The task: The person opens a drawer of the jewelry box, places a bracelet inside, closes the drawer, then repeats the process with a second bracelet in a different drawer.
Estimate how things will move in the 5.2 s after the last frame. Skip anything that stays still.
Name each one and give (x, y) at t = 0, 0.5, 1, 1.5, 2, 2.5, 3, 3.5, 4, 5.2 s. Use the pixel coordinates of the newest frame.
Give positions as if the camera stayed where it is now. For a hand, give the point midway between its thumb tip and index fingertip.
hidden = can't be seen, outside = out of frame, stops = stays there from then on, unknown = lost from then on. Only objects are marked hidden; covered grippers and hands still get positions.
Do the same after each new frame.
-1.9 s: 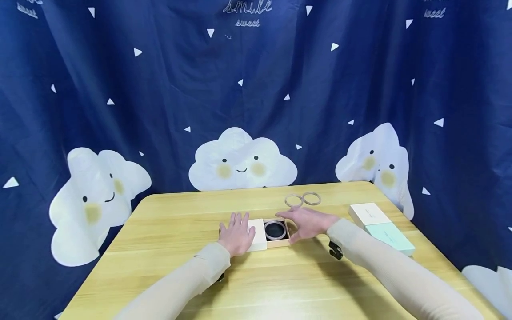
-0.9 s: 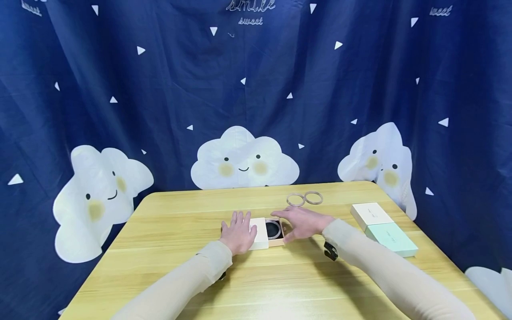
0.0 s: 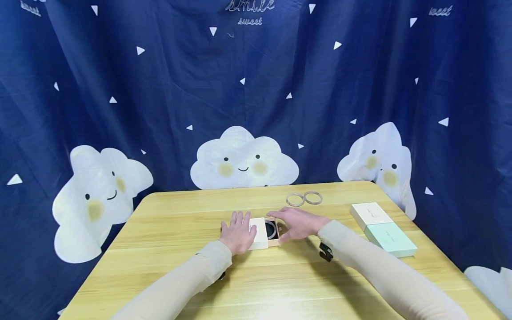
left hand: (250, 219) (250, 219) (250, 219) (251, 219) (250, 219) (251, 219) (251, 218) (250, 220) (249, 223) (249, 232)
right hand: (271, 229) (268, 230) (265, 230) (261, 231) (261, 230) (261, 230) (260, 229) (260, 230) (263, 227) (256, 232)

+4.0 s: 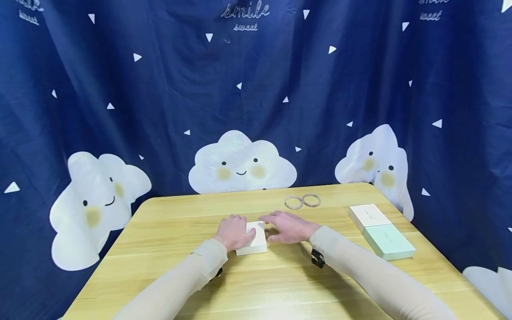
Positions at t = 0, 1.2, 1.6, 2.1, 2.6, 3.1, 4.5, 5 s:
white jewelry box with sliding drawer: (252, 237) (252, 236) (251, 236) (245, 236) (234, 235) (224, 237) (219, 237) (219, 238)
left hand: (248, 227) (247, 235) (246, 235) (240, 234) (229, 234) (219, 235) (215, 235) (219, 224)
right hand: (261, 230) (255, 235) (255, 235) (248, 234) (237, 234) (227, 235) (222, 236) (222, 235)

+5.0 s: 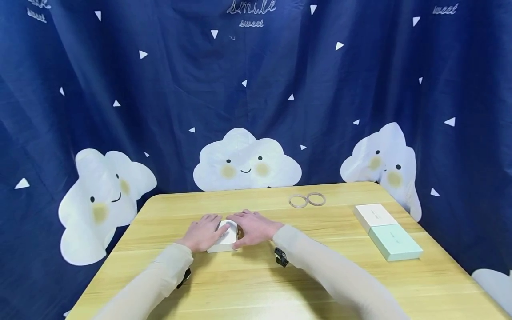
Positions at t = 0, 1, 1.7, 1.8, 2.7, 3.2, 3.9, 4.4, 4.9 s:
right hand: (226, 233) (240, 233) (249, 234) (252, 234) (280, 234) (297, 233) (326, 231) (347, 230) (366, 232)

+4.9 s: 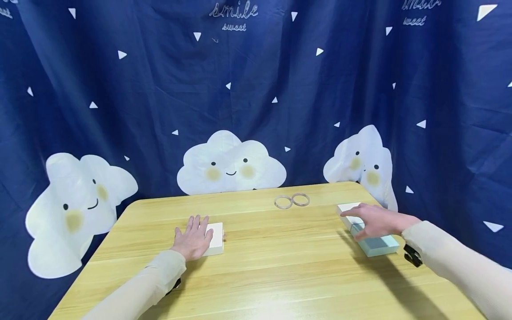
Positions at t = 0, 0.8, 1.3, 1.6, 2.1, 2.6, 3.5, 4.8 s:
mint green jewelry box: (374, 240) (374, 240) (374, 240) (373, 240) (375, 241) (376, 241) (371, 239) (341, 235)
right hand: (347, 229) (362, 237) (364, 240) (365, 241) (365, 244) (367, 244) (365, 241) (331, 234)

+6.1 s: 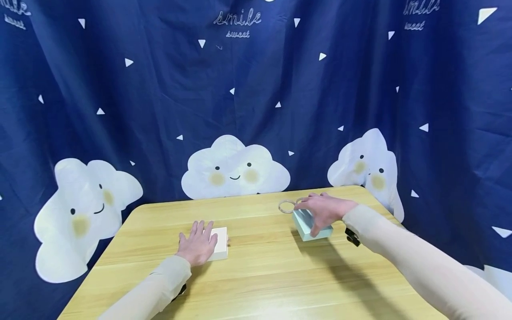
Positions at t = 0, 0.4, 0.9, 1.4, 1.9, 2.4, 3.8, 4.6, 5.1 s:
mint green jewelry box: (311, 224) (305, 223) (295, 223) (288, 225) (284, 230) (278, 233) stops
right hand: (302, 224) (295, 224) (284, 225) (278, 226) (273, 231) (268, 234) (265, 237) (273, 235) (275, 236)

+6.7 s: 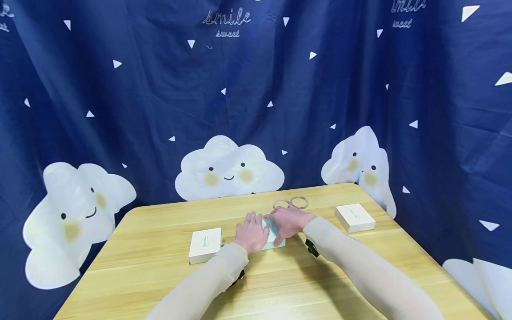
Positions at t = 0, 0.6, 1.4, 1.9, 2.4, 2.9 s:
right hand: (267, 233) (270, 232) (284, 234) stops

